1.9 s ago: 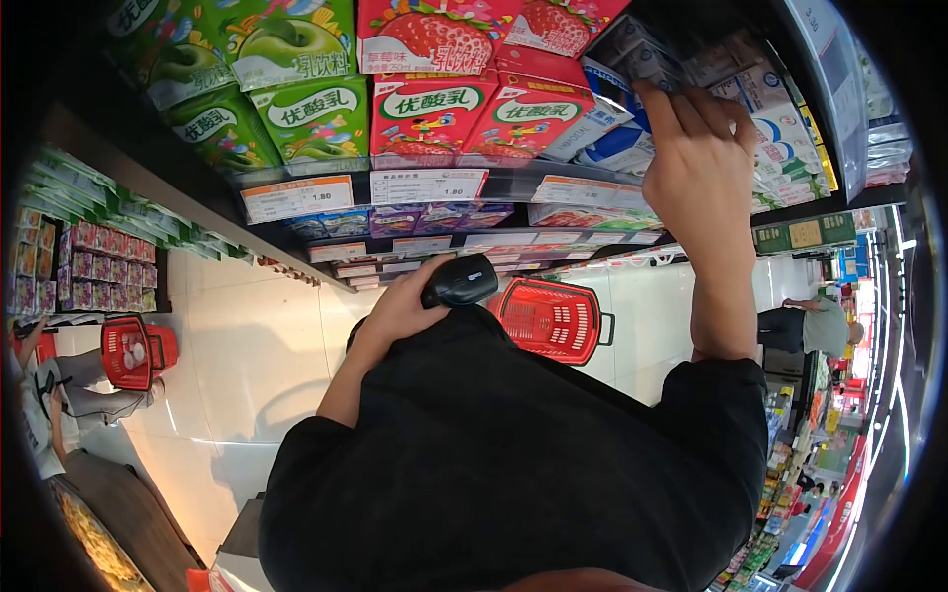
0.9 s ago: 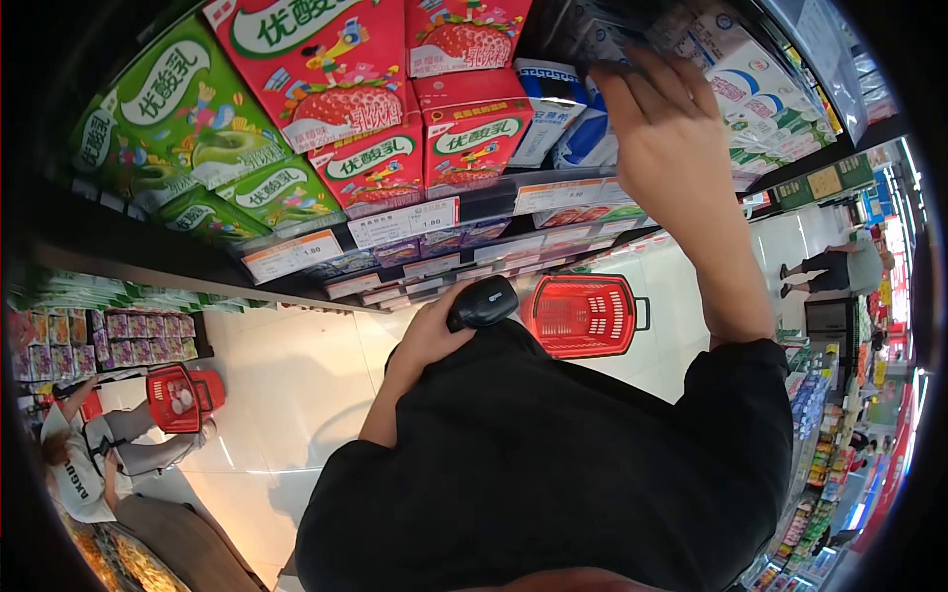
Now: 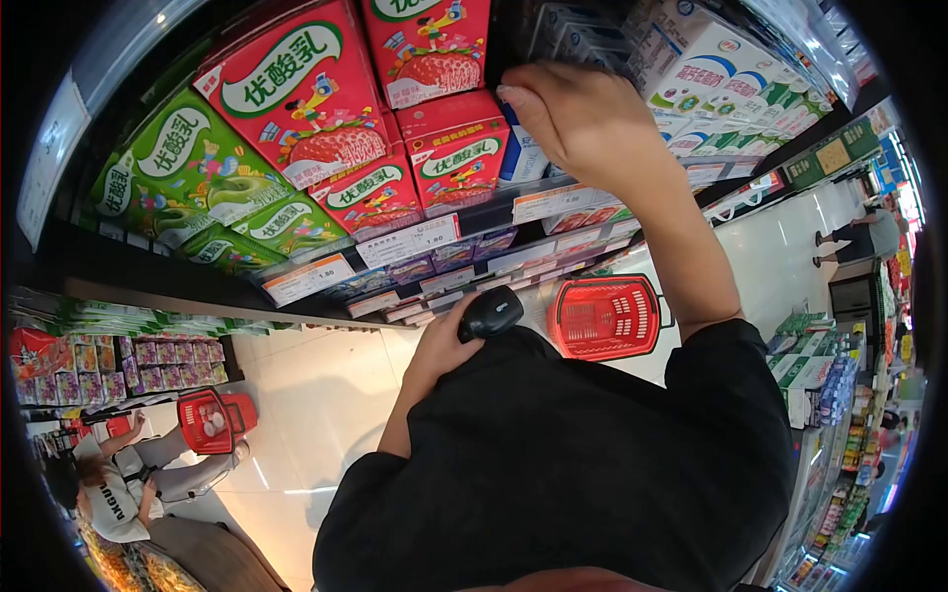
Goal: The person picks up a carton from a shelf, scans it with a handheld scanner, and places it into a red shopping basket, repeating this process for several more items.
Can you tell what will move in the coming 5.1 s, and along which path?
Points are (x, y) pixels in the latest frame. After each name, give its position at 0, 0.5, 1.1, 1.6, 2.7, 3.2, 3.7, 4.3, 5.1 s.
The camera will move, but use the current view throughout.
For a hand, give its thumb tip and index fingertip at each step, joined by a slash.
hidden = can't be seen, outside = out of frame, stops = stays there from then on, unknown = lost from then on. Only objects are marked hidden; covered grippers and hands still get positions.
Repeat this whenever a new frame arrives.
black handheld barcode scanner: (490, 312) (488, 314) (492, 318) (492, 325) (487, 321) (493, 324) stops
white and red drink carton: hidden hidden hidden hidden hidden (573, 255) (571, 267) (567, 223) (582, 217)
left hand: (482, 339)/(477, 289) (480, 338)/(475, 290) (482, 344)/(481, 295) (482, 351)/(479, 300) (477, 348)/(474, 299) (481, 349)/(481, 300) (483, 357)/(484, 308) stops
right hand: (498, 102)/(527, 94) (527, 100)/(523, 73) (545, 200)/(540, 184) (543, 173)/(536, 155) (538, 214)/(540, 185) (607, 259)/(585, 242) (553, 297)/(562, 259) (549, 242)/(582, 209) (573, 201)/(622, 191)

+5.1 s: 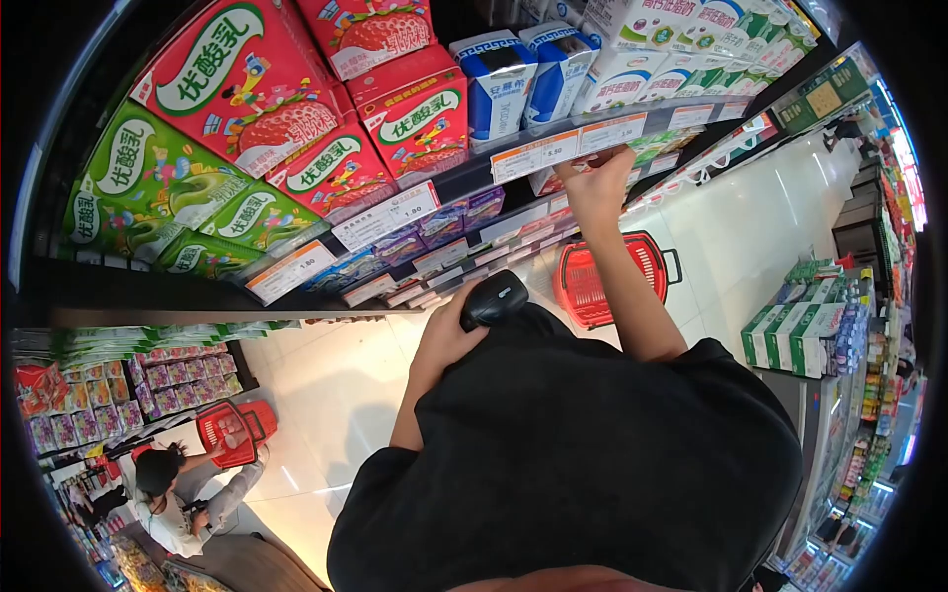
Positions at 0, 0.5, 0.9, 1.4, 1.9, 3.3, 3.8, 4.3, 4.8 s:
black handheld barcode scanner: (493, 299) (489, 296) (491, 293) (491, 292) (491, 292) (500, 305) (539, 314) (580, 379) (568, 396)
left hand: (484, 330)/(477, 278) (481, 325)/(473, 275) (483, 323)/(477, 273) (483, 320)/(476, 270) (482, 321)/(475, 272) (491, 334)/(483, 286) (535, 340)/(527, 294) (580, 402)/(569, 362) (568, 418)/(558, 378)
right hand: (559, 157)/(609, 141) (541, 172)/(569, 180) (541, 175)/(561, 187) (545, 181)/(560, 188) (545, 182)/(561, 190) (608, 127)/(597, 79) (519, 245)/(517, 198) (508, 249)/(515, 202) (507, 241)/(510, 212)

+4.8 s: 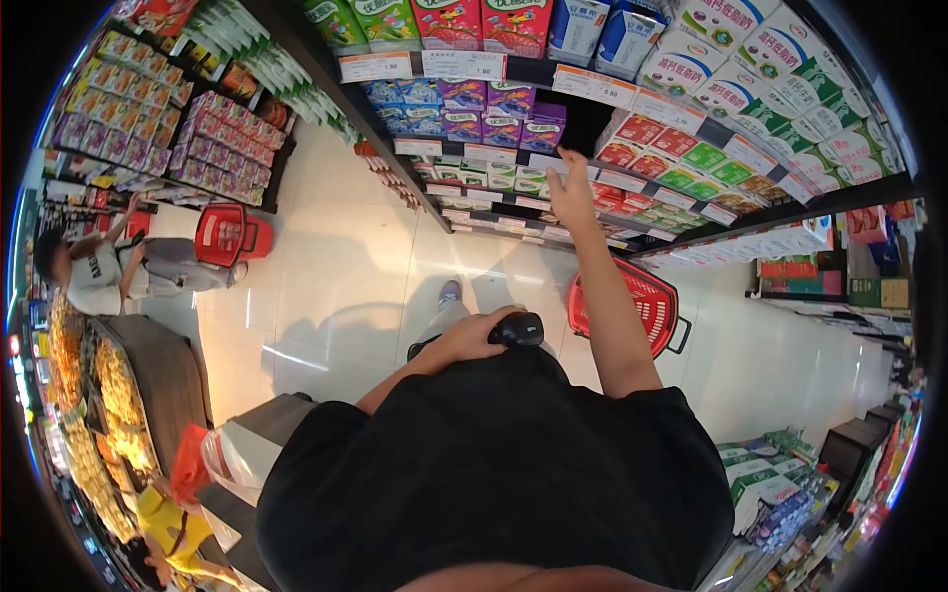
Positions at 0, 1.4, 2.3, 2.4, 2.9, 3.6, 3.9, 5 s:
black handheld barcode scanner: (517, 330) (509, 202) (554, 209) (556, 213) (562, 210) (548, 197) (540, 195) (502, 178)
left hand: (505, 350)/(519, 309) (494, 222)/(506, 178) (536, 227)/(544, 190) (539, 230)/(547, 192) (544, 229)/(556, 190) (545, 224)/(548, 179) (538, 223)/(542, 168) (508, 207)/(503, 158)
right hand: (548, 168)/(564, 152) (560, 170)/(564, 166) (560, 174)/(564, 171) (558, 182)/(564, 175) (561, 197)/(567, 179) (547, 210)/(555, 186) (562, 193)/(569, 183) (584, 175)/(587, 170)

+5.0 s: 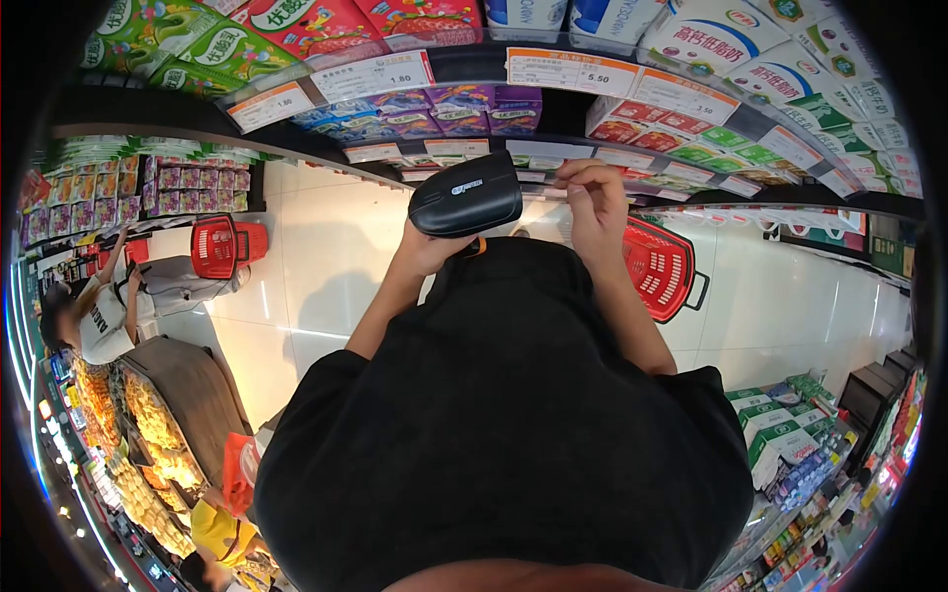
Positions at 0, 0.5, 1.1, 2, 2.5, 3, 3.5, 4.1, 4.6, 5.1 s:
black handheld barcode scanner: (465, 198) (451, 195) (464, 203) (472, 193) (426, 194) (409, 194) (515, 224) (518, 240) stops
purple drink carton: hidden hidden hidden hidden hidden (569, 179) (613, 203) stops
left hand: (477, 236)/(463, 171) (463, 233)/(443, 176) (475, 239)/(458, 177) (474, 232)/(463, 170) (436, 227)/(438, 188) (391, 229)/(440, 195) (504, 269)/(517, 250) (506, 285)/(517, 254) (503, 287)/(517, 236) (505, 285)/(518, 236)
right hand: (571, 182)/(574, 175) (564, 136)/(560, 121) (541, 111)/(549, 75) (534, 121)/(546, 79) (467, 108)/(489, 72) (605, 160)/(544, 142) (596, 206)/(626, 184) (596, 202)/(630, 182) (604, 193)/(635, 183) (603, 194)/(632, 182)

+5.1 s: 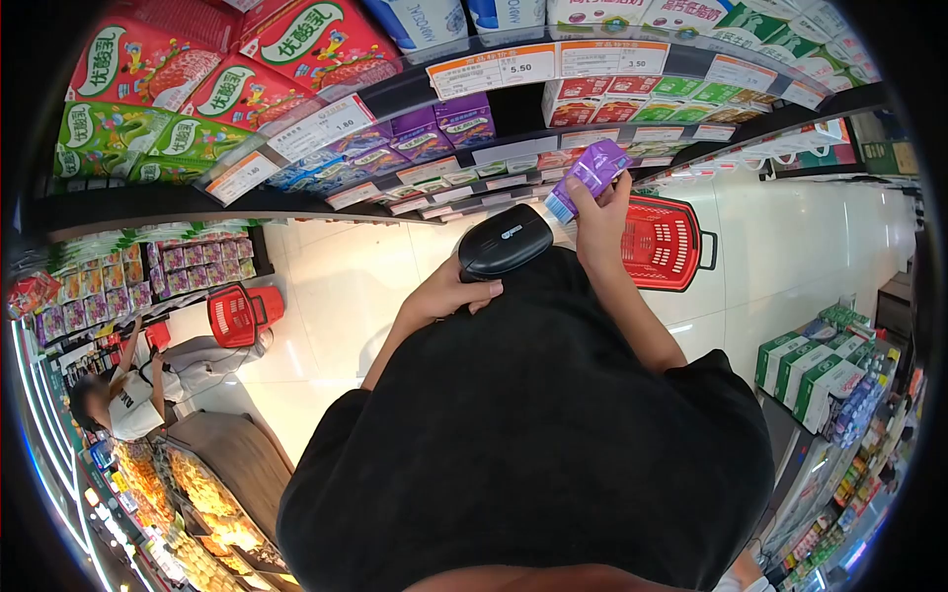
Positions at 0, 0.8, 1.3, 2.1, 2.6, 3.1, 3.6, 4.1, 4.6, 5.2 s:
black handheld barcode scanner: (505, 243) (521, 271) (508, 263) (509, 253) (510, 248) (509, 242) (500, 239) (503, 236) (491, 240) (504, 233)
purple drink carton: (588, 179) (523, 148) (466, 112) hidden hidden hidden hidden hidden hidden hidden
purple drink carton: (465, 120) (465, 120) (465, 120) (465, 120) (481, 115) (480, 114) (504, 120) (488, 107) (551, 175) (585, 184)
left hand: (499, 291)/(503, 241) (503, 315)/(514, 267) (494, 312)/(506, 267) (495, 297)/(506, 269) (494, 295)/(508, 268) (496, 288)/(510, 249) (490, 284)/(499, 265) (493, 280)/(500, 263) (482, 286)/(494, 271) (491, 286)/(514, 254)
right hand: (571, 178)/(599, 159) (495, 190)/(531, 108) (427, 140)/(481, 66) (473, 112)/(472, 76) (491, 112)/(496, 63) (465, 123)/(488, 81) (492, 131)/(517, 99) (461, 105)/(481, 71) (558, 160)/(562, 136) (591, 161)/(578, 157)

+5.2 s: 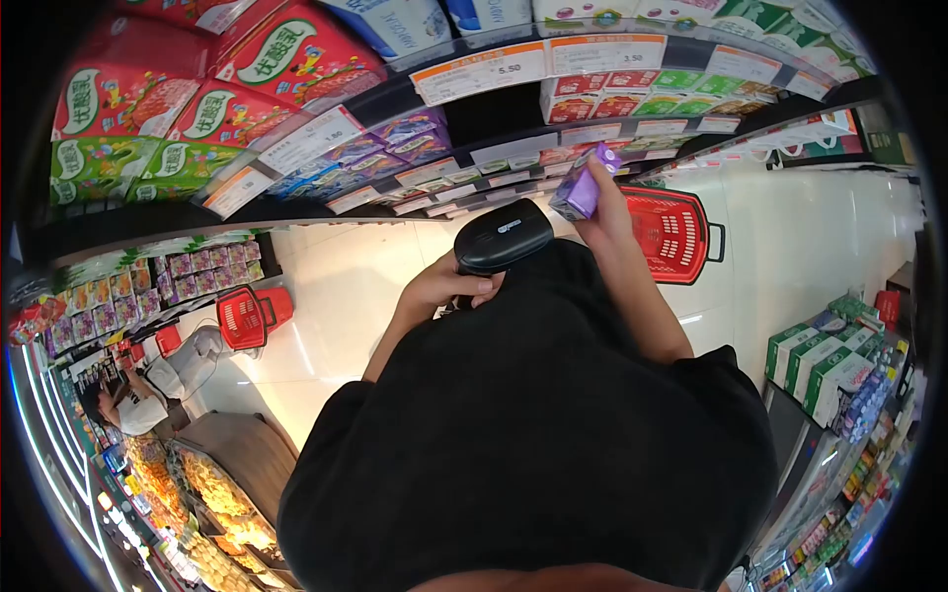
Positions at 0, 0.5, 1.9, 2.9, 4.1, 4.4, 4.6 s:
black handheld barcode scanner: (502, 237) (488, 226) (495, 235) (483, 237) (500, 254) (513, 252) (510, 254)
purple drink carton: (587, 182) (574, 177) (570, 189) (566, 168) (459, 125) stops
left hand: (491, 291)/(514, 257) (482, 267)/(486, 265) (485, 276)/(492, 274) (474, 278)/(489, 274) (489, 298)/(512, 276) (494, 296)/(514, 265) (494, 300)/(515, 264)
right hand: (592, 157)/(579, 154) (603, 168)/(566, 153) (611, 158)/(568, 147) (603, 160)/(568, 141) (537, 161)/(518, 124) (486, 131)/(463, 90) (437, 122)/(427, 81)

